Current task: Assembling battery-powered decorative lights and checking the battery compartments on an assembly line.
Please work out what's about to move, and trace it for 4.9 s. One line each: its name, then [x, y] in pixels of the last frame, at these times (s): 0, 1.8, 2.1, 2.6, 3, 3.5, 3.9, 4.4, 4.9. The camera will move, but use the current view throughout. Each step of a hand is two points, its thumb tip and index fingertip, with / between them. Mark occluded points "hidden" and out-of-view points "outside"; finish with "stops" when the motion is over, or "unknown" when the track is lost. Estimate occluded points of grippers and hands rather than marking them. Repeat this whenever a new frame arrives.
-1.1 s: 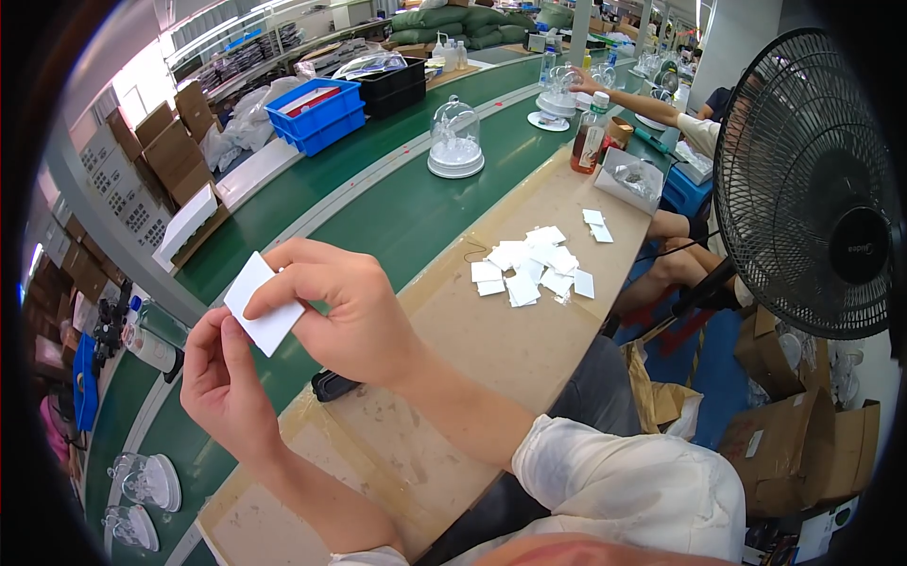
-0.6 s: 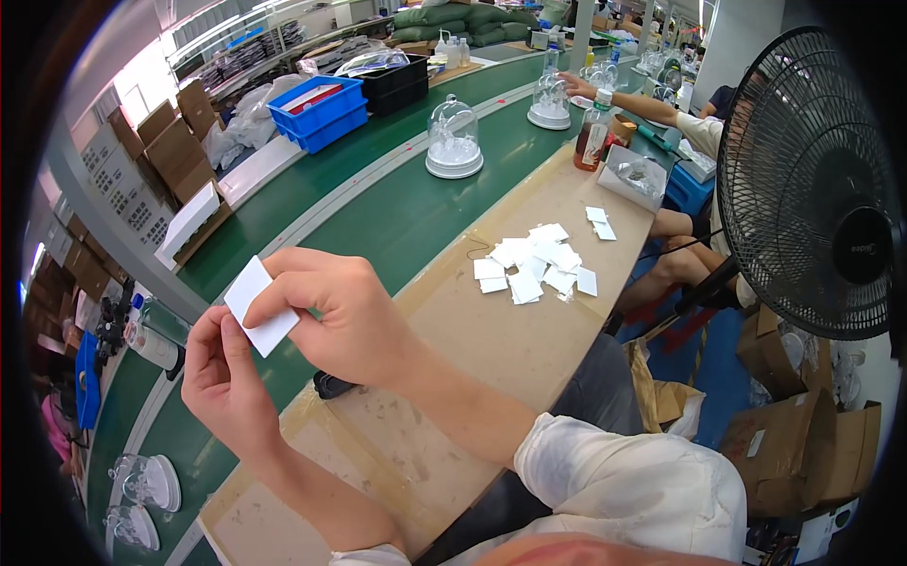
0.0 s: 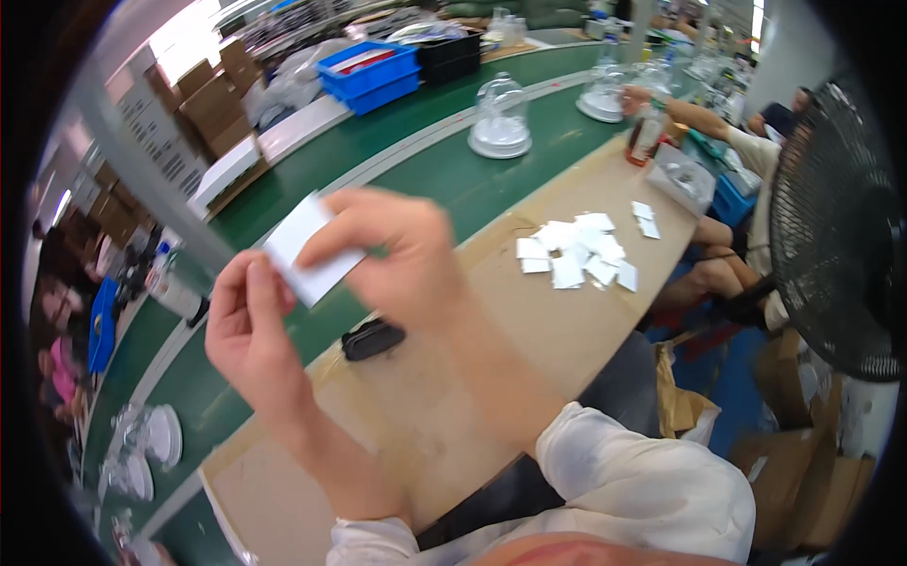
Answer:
white square plastic battery cover: [313, 250] [351, 248] [351, 249] [356, 246] [354, 242] [352, 244] [351, 246] [347, 247] [342, 249]
left hand: [261, 264]/[268, 249] [308, 264]/[309, 260] [309, 266]/[310, 262] [302, 268]/[301, 264] [299, 265]/[298, 259] [307, 264]/[305, 257] [305, 265]/[304, 261] stops
right hand: [350, 250]/[321, 250] [379, 251]/[347, 259] [377, 250]/[345, 259] [380, 253]/[352, 254] [378, 249]/[347, 249] [378, 248]/[346, 249] [374, 251]/[341, 255] [377, 255]/[338, 257] [372, 251]/[332, 251]

